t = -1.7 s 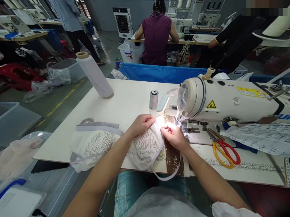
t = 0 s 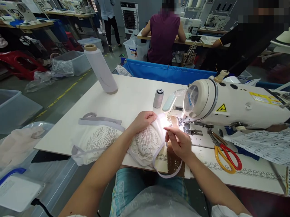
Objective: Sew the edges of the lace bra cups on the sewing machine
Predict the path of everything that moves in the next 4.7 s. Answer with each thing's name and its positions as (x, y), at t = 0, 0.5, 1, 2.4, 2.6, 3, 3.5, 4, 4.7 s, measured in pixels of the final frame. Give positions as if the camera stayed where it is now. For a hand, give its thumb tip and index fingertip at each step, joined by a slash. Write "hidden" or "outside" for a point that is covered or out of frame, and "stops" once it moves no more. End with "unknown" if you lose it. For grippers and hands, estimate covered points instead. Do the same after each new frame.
left hand: (157, 116)/(156, 121) (158, 117)/(157, 122) (159, 118)/(157, 123) (164, 124)/(164, 126) (161, 122)/(161, 125) (159, 121)/(159, 124) (159, 124)/(157, 124) (161, 121)/(158, 125) (157, 117)/(154, 122)
right hand: (169, 132)/(163, 129) (164, 138)/(156, 135) (165, 128)/(163, 126) (168, 124)/(168, 127) (172, 122)/(169, 121) (169, 122)/(165, 121) (165, 126)/(160, 125) (160, 137)/(154, 136) (165, 139)/(156, 137)

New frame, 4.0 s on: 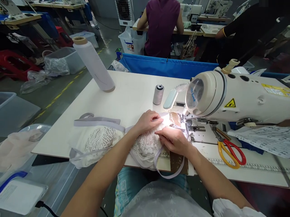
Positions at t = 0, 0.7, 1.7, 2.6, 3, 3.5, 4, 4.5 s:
left hand: (162, 119)/(160, 123) (158, 115)/(155, 120) (158, 119)/(156, 123) (164, 124)/(159, 128) (165, 124)/(159, 128) (165, 123)/(157, 127) (163, 120)/(159, 124) (162, 120)/(159, 124)
right hand: (162, 135)/(155, 135) (167, 138)/(157, 136) (170, 122)/(165, 120) (167, 120)/(168, 126) (168, 120)/(168, 126) (169, 120)/(165, 121) (171, 123)/(169, 123) (171, 125)/(168, 126)

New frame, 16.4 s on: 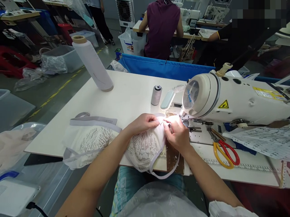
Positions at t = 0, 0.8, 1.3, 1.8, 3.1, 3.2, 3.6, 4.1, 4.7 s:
right hand: (165, 124)/(164, 121) (170, 124)/(170, 126) (171, 127)/(171, 128) (162, 143)/(160, 145) (157, 141)/(156, 142) (157, 141)/(156, 142) (157, 140)/(156, 142) (155, 145)/(154, 148) (167, 129)/(164, 128)

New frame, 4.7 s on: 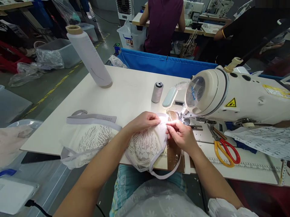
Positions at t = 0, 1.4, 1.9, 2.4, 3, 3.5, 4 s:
right hand: (168, 128)/(166, 127) (177, 126)/(176, 124) (172, 127)/(169, 119) (169, 128)/(165, 124) (169, 124)/(166, 125) (168, 125)/(166, 126) (167, 125)/(164, 124)

